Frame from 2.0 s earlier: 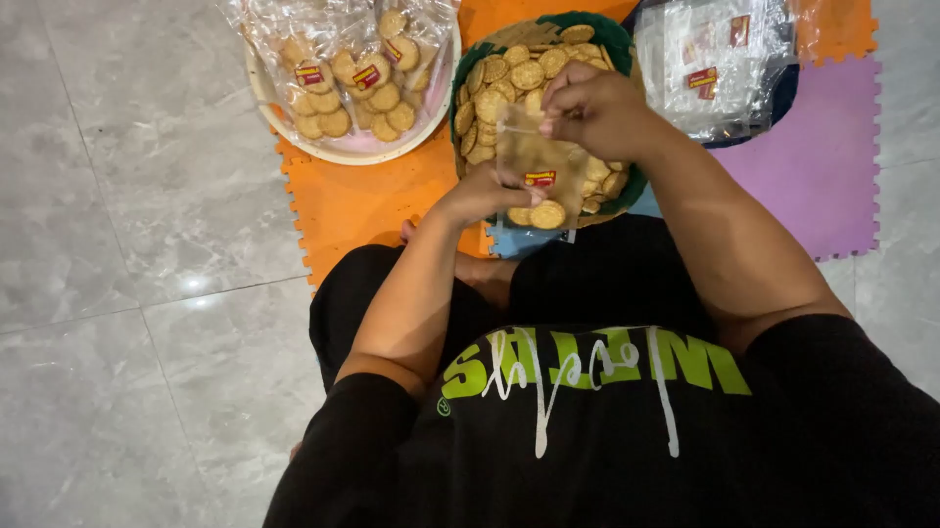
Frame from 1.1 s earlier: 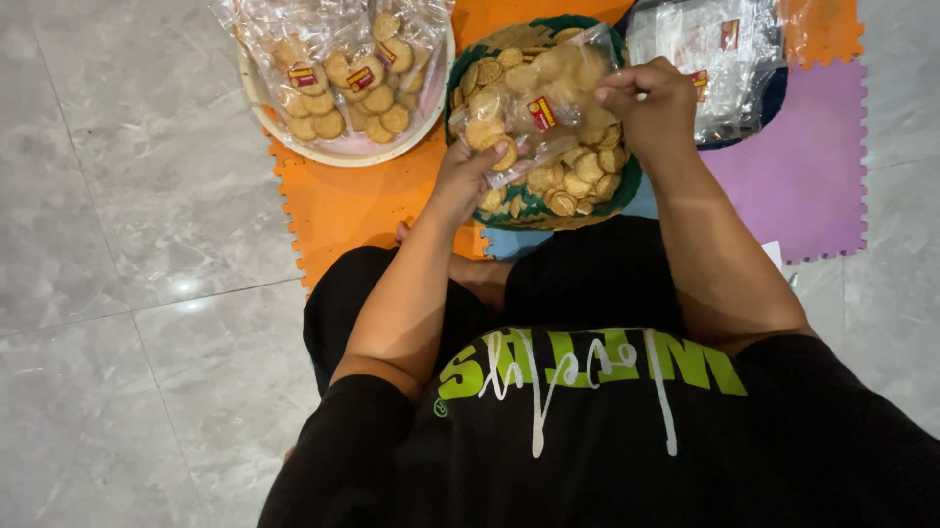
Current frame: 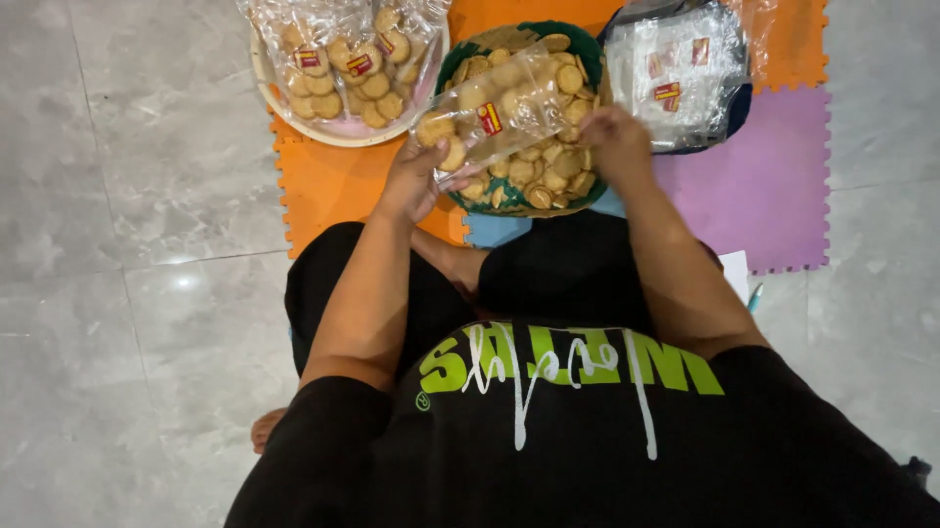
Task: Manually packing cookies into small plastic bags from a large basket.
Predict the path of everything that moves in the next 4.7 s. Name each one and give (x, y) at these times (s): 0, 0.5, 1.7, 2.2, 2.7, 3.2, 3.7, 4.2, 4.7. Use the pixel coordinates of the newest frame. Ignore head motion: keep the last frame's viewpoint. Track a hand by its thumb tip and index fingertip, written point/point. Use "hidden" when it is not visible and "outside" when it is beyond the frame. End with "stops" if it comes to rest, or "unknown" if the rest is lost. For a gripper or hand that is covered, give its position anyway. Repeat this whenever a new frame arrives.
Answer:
clear plastic bag with red and yellow label: (492, 116) (480, 113) (519, 119) (504, 133) (500, 153) (509, 155) stops
round cookie: hidden hidden (602, 100) (592, 113) (523, 166) (504, 164) (496, 162) (498, 163) (495, 155)
left hand: (443, 137)/(442, 128) (430, 135)/(428, 120) (462, 141)/(470, 126) (448, 149)/(456, 122) (460, 146)/(459, 140) (469, 156)/(466, 147) (479, 168)/(471, 152) (490, 179)/(477, 157) (490, 173)/(483, 162)
right hand: (584, 130)/(584, 125) (562, 152)/(567, 142) (616, 103)/(616, 78) (605, 113)/(611, 97) (531, 178)/(530, 143) (525, 178)/(528, 160) (517, 184)/(521, 169) (524, 178)/(521, 159) (533, 182)/(523, 151)

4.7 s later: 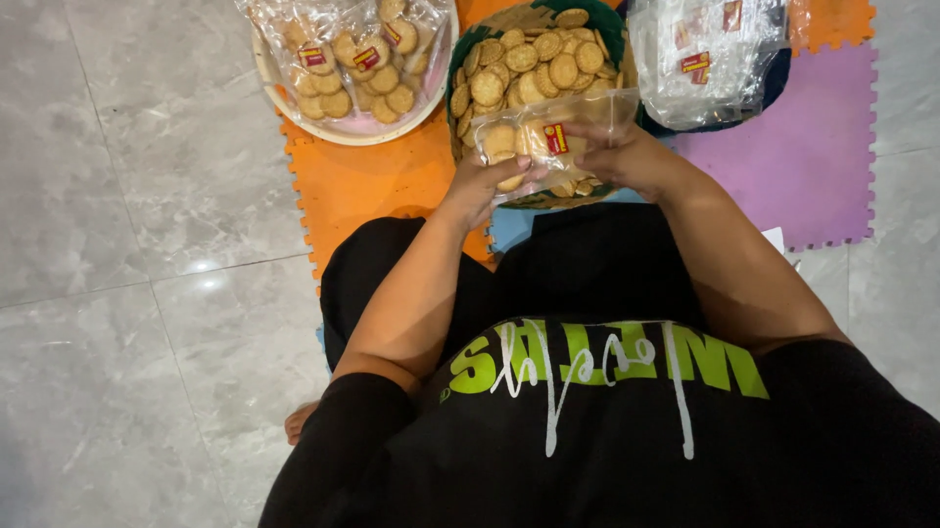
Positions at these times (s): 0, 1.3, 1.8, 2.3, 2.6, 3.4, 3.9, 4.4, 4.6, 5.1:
clear plastic bag with red and yellow label: (555, 138) (520, 100) (528, 100) (528, 106) (533, 112) (530, 112) (545, 129) stops
round cookie: (535, 141) (489, 112) (492, 111) (495, 114) (502, 117) (500, 118) (518, 125) stops
round cookie: hidden hidden hidden (627, 74) (623, 87) (588, 106) (559, 138) (546, 146) (538, 146) (522, 149)
left hand: (530, 161)/(521, 149) (491, 128)/(481, 124) (495, 124)/(485, 120) (501, 127)/(488, 120) (505, 132)/(492, 122) (500, 133)/(490, 125) (513, 136)/(505, 130) (517, 136)/(507, 133) (513, 138)/(506, 132) (509, 131)/(506, 127)
right hand: (576, 166)/(564, 134) (536, 184)/(559, 157) (560, 154)/(572, 149) (637, 77)/(652, 55) (631, 87)/(638, 63) (602, 110)/(610, 88) (576, 155)/(574, 120) (573, 146)/(568, 127) (569, 148)/(564, 134) (575, 158)/(556, 133)

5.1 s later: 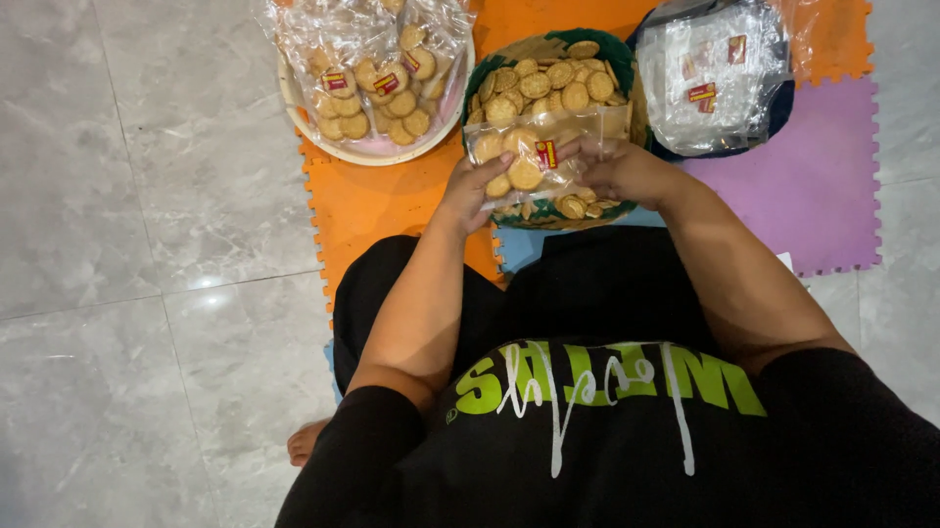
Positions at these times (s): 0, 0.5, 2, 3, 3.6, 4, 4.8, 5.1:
clear plastic bag with red and yellow label: (546, 153) (544, 151) (515, 112) (530, 129) (534, 136) (537, 146) (548, 152) (560, 190)
round cookie: (526, 172) (523, 172) (495, 145) (507, 154) (513, 160) (515, 166) (526, 173) hidden
round cookie: hidden hidden (608, 128) (621, 95) (600, 115) (587, 138) (545, 140) (551, 180)
left hand: (514, 155)/(511, 150) (516, 165)/(509, 154) (482, 135)/(474, 132) (489, 148)/(483, 134) (497, 153)/(496, 142) (499, 158)/(496, 142) (510, 160)/(508, 153) (508, 155)/(510, 193)
right hand: (577, 181)/(559, 156) (590, 186)/(559, 150) (623, 126)/(624, 129) (642, 101)/(647, 78) (619, 123)/(625, 100) (609, 144)/(611, 127) (590, 163)/(574, 141) (602, 182)/(578, 169)

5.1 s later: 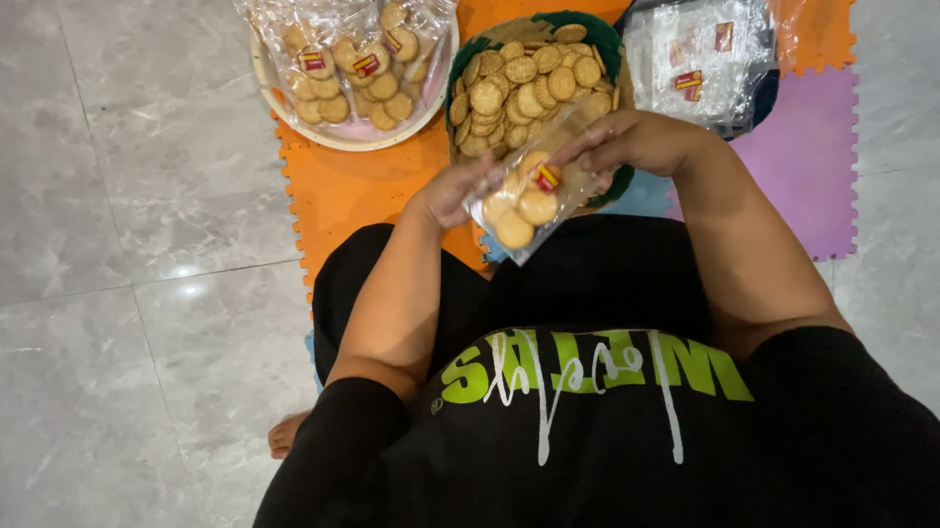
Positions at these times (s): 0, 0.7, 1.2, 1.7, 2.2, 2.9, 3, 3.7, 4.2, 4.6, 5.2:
clear plastic bag with red and yellow label: (545, 177) (485, 136) (458, 116) (484, 125) (491, 139) (517, 163) (517, 163) (522, 169) stops
round cookie: (536, 167) (470, 139) (447, 119) (467, 127) (477, 140) (501, 165) (502, 165) (507, 168) (513, 175) (514, 168) (511, 167)
round cookie: hidden hidden hidden hidden (573, 128) (563, 80) (558, 88) (544, 145) (547, 173) (544, 168) (532, 178)
left hand: (492, 142)/(494, 181) (478, 143)/(478, 132) (453, 127)/(446, 103) (476, 132)/(469, 118) (491, 148)/(487, 119) (510, 180)/(523, 145) (510, 181)/(524, 147) (513, 182)/(524, 152) (518, 198)/(531, 161) (522, 197)/(525, 163) (528, 179)/(526, 158)
right hand: (587, 170)/(563, 155) (571, 135)/(573, 132) (557, 193)/(573, 184) (558, 181)/(573, 179) (584, 126)/(589, 122) (578, 89)/(582, 60) (572, 97)/(574, 68) (552, 142)/(540, 135) (553, 178)/(551, 174) (558, 172)/(541, 156) (549, 167)/(541, 153)

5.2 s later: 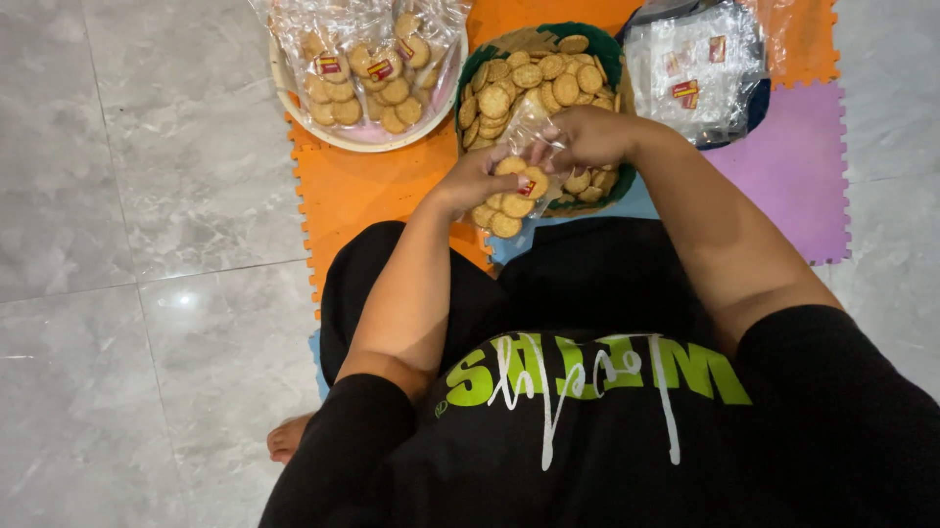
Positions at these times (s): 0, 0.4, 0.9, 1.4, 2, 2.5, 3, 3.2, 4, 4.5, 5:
clear plastic bag with red and yellow label: (521, 176) (520, 155) (528, 185) (524, 190) (527, 178) (532, 189) (525, 182) (522, 179) (524, 189) (524, 183) (518, 188)
left hand: (528, 182)/(526, 162) (527, 156)/(518, 149) (517, 150)/(515, 141) (509, 138)/(511, 142) (502, 138)/(502, 135) (511, 149)/(513, 145) (505, 135)/(505, 136) (499, 130)/(501, 130) (512, 146)/(506, 147) (507, 137)/(503, 143) (510, 145)/(506, 145)
right hand: (549, 171)/(541, 158) (532, 118)/(554, 87) (518, 150)/(524, 139) (512, 141)/(524, 140) (540, 113)/(542, 121) (517, 138)/(522, 135) (519, 128)/(534, 128) (532, 117)/(548, 124) (506, 134)/(529, 138) (543, 103)/(540, 118) (508, 135)/(526, 132)

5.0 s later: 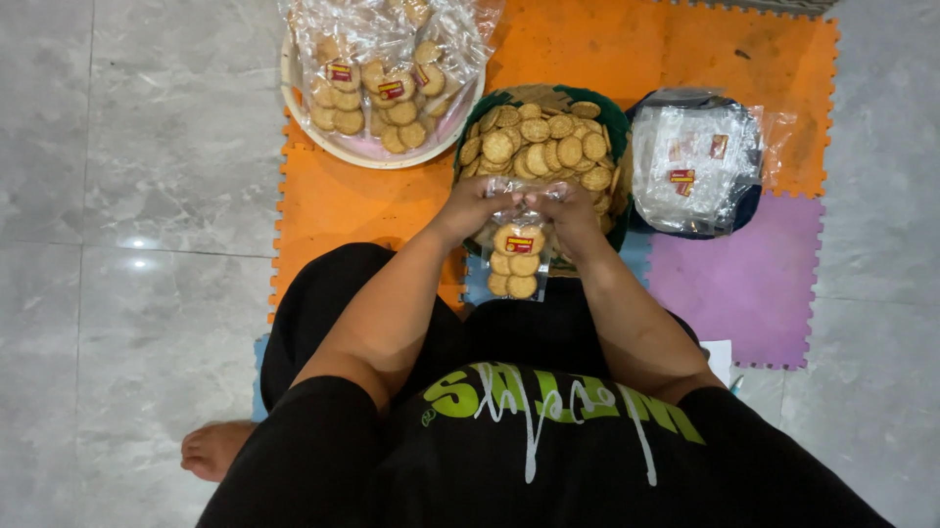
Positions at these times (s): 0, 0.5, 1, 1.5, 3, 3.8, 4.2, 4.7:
clear plastic bag with red and yellow label: (519, 242) (515, 233) (509, 232) (500, 187) (415, 101) stops
clear plastic bag with red and yellow label: hidden hidden hidden hidden (683, 172) (685, 165) (572, 244) (547, 259)
left hand: (520, 204)/(515, 203) (514, 189)/(508, 191) (506, 181)/(502, 186) (498, 208)/(494, 193) (355, 156)/(338, 112) (518, 228)/(529, 215) (501, 181)/(545, 206) (538, 207)/(569, 209)
right hand: (518, 195)/(534, 196) (537, 185)/(552, 193) (535, 185)/(544, 193) (568, 168)/(566, 174) (684, 200)/(728, 172) (698, 186)/(704, 173) (597, 224)/(588, 217) (565, 213)/(594, 166)

